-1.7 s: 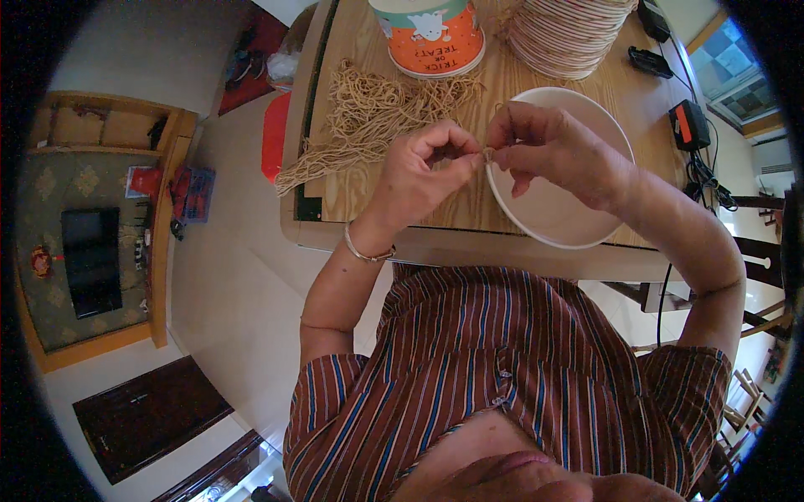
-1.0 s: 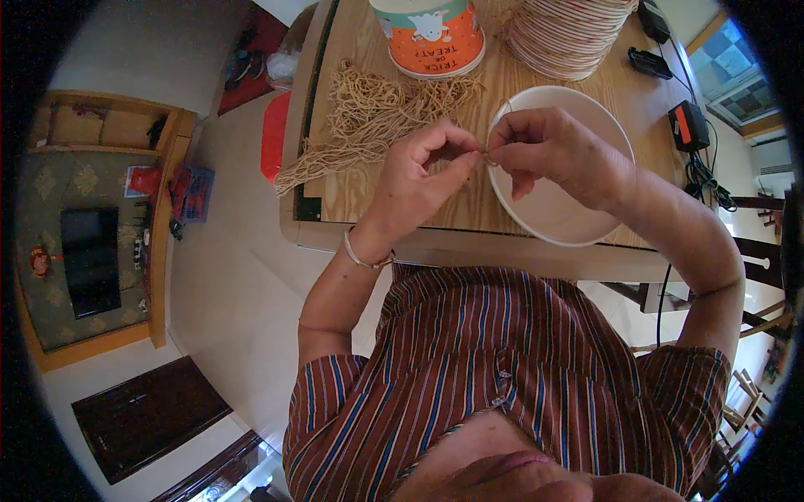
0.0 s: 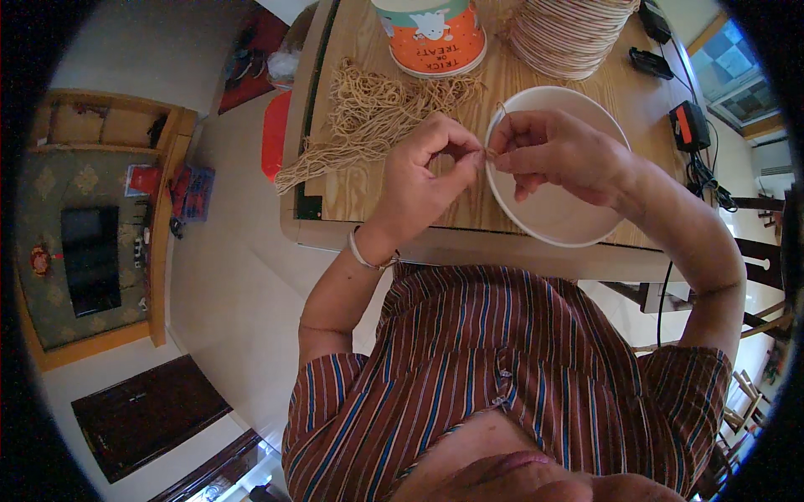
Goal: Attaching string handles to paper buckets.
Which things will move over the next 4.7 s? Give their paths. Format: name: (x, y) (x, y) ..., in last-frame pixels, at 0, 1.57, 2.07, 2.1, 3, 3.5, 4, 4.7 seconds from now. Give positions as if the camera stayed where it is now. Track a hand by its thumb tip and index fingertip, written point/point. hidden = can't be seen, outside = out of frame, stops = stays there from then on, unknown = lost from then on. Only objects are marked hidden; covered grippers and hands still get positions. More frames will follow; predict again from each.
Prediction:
tan twine string: (492, 146) (494, 148) (499, 158) (498, 158) (501, 160) (496, 165) (501, 160) (499, 158)
left hand: (474, 157)/(472, 150) (485, 167)/(482, 159) (492, 171)/(487, 159) (493, 171)/(487, 158) (477, 170)/(476, 162) (483, 179)/(484, 171) (497, 168)/(492, 153) (492, 179)/(487, 172)
right hand: (500, 162)/(495, 161) (505, 166)/(510, 156) (508, 157)/(513, 161) (508, 157)/(513, 161) (517, 155)/(523, 163) (510, 155)/(514, 155) (497, 153)/(509, 147) (506, 139)/(480, 113)

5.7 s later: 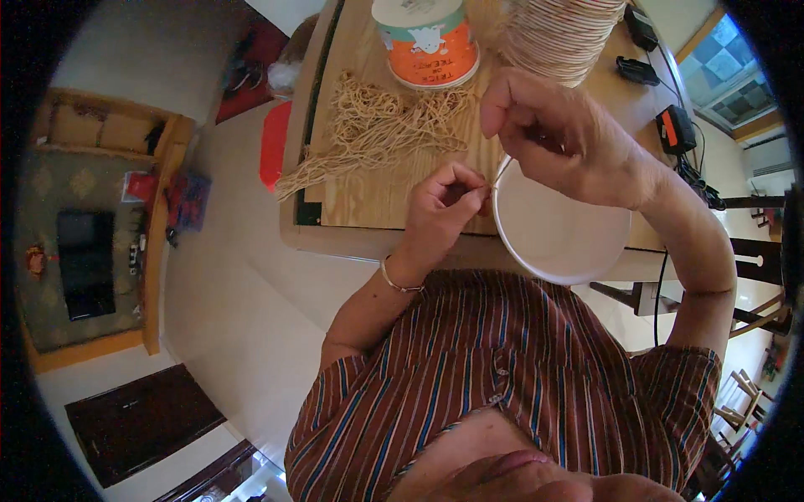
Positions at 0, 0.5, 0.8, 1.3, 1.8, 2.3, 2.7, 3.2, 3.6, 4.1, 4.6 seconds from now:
paper bucket with white interior: (562, 211) (572, 213) (566, 191) (525, 164) (533, 169) stops
tan twine string: (501, 174) (513, 165) (522, 148) (567, 118) (559, 167) (530, 159) (523, 159) (518, 176) (517, 160) (516, 161) (514, 171)
left hand: (480, 191)/(478, 190) (487, 195)/(509, 177) (492, 223)/(506, 214) (563, 251)/(568, 228) (506, 106)/(515, 86) (453, 117)/(464, 97) (469, 119)/(483, 84) (444, 94)/(446, 70) (481, 104)/(470, 135) (477, 102)/(465, 134) (477, 110)/(473, 137)
right hand: (522, 151)/(497, 132) (529, 143)/(518, 132) (522, 100)/(509, 94) outside (520, 3)/(510, 33) (553, 131)/(551, 125) (492, 118)/(471, 77) (505, 111)/(501, 119) (503, 120)/(496, 129) (497, 129)/(498, 127) (499, 135)/(505, 142)

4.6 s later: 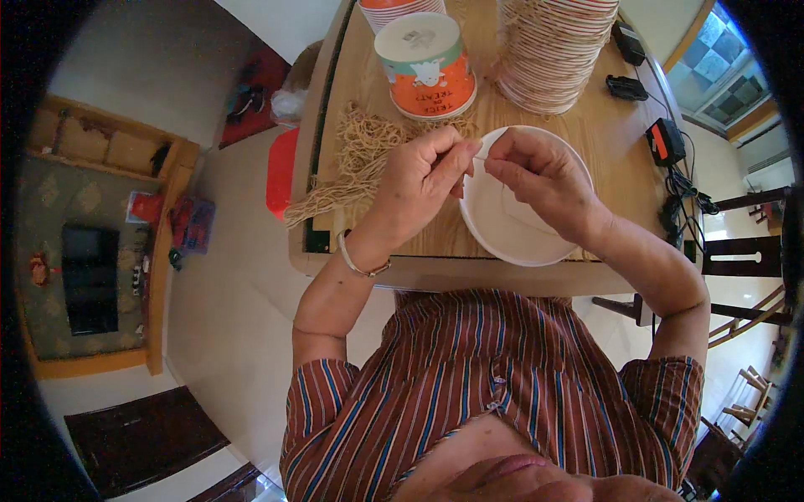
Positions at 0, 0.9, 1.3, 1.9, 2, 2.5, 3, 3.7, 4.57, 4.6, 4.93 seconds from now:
paper bucket with white interior: (525, 197) (525, 197) (525, 197) (535, 201) (536, 195) (544, 200) (545, 200) (545, 200) (551, 204) stops
tan twine string: (505, 201) (511, 201) (497, 209) (497, 219) (498, 222) (505, 226) stops
left hand: (472, 147)/(470, 171) (472, 153)/(471, 151) (474, 155)/(472, 151) (479, 191)/(475, 162) (481, 195)/(473, 164) (486, 202)/(478, 170) (485, 201)/(479, 170) (485, 201)/(479, 169) (482, 196)/(489, 187) (483, 195)/(488, 188) (483, 193)/(485, 193)
right hand: (491, 169)/(497, 175) (497, 156)/(499, 156) (502, 165)/(503, 171) (509, 178)/(505, 184) (507, 184)/(504, 189) (508, 189)/(504, 198) (505, 191)/(501, 200) (506, 189)/(503, 197) (499, 189)/(496, 202) stops

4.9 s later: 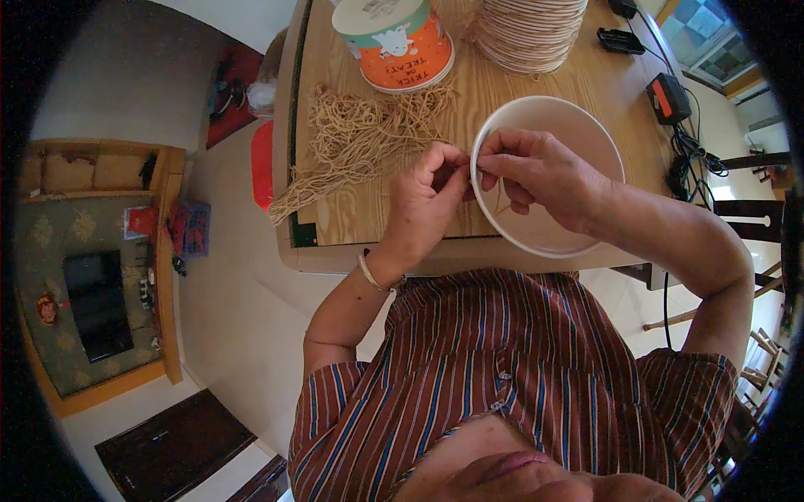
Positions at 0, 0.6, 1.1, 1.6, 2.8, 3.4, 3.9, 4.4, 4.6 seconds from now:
paper bucket with white interior: (548, 177) (546, 177) (548, 167) (552, 160) stops
tan twine string: (499, 201) (463, 157) (498, 145) (546, 153) (510, 172) (486, 172) stops
left hand: (467, 166)/(469, 166) (418, 140)/(419, 133) (487, 138)/(492, 131) (508, 136)/(508, 126) (489, 193)/(498, 185) (431, 152)/(443, 152) (489, 181)/(479, 184) (475, 188)/(477, 188) (472, 193)/(475, 187)
right hand: (483, 161)/(480, 173) (484, 173)/(486, 183) (499, 178)/(491, 157) (511, 190)/(497, 164) (491, 152)/(496, 177) (488, 155)/(493, 167) stops

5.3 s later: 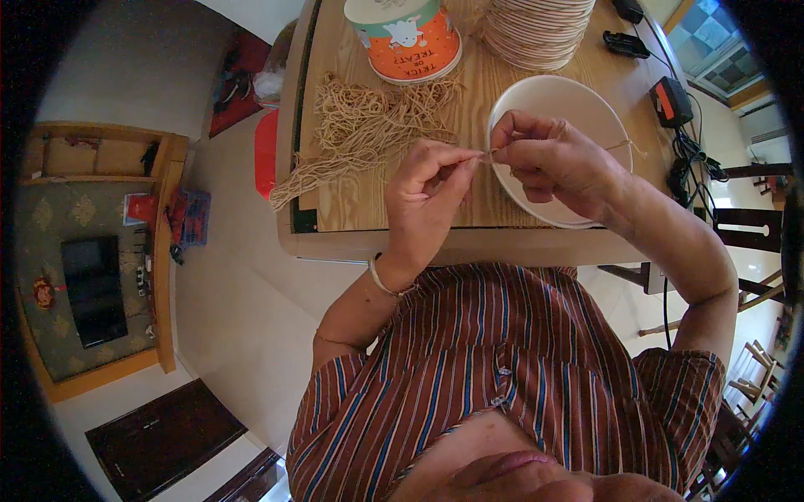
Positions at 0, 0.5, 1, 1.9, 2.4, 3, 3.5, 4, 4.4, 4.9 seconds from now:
left hand: (469, 168)/(475, 156) (485, 182)/(491, 170) (492, 193)/(499, 182) (477, 172)/(483, 162) (480, 170)/(482, 161) (489, 164)/(479, 147) (487, 170)/(487, 158) (486, 176)/(488, 164) stops
right hand: (500, 153)/(500, 154) (502, 162)/(502, 161) (501, 167)/(509, 179) (500, 174)/(502, 172) (502, 171)/(504, 172) (503, 170)/(502, 169) (505, 170)/(503, 169) (505, 174)/(503, 173) (505, 171)/(505, 164) (500, 170)/(502, 170)

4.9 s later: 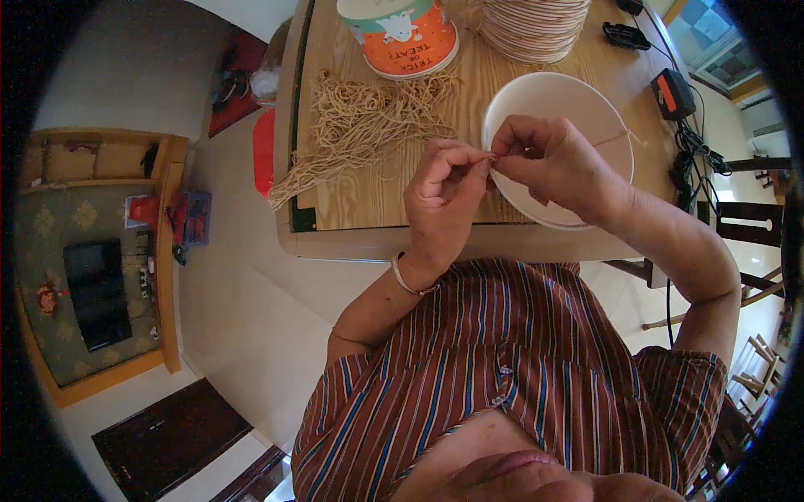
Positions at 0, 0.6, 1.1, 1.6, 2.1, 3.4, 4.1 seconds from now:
right hand: (496, 164)/(498, 163) (498, 164)/(500, 164) (503, 159)/(502, 159) (504, 168)/(504, 154) (507, 171)/(515, 160) (509, 164)/(515, 172) (510, 177)/(509, 164)

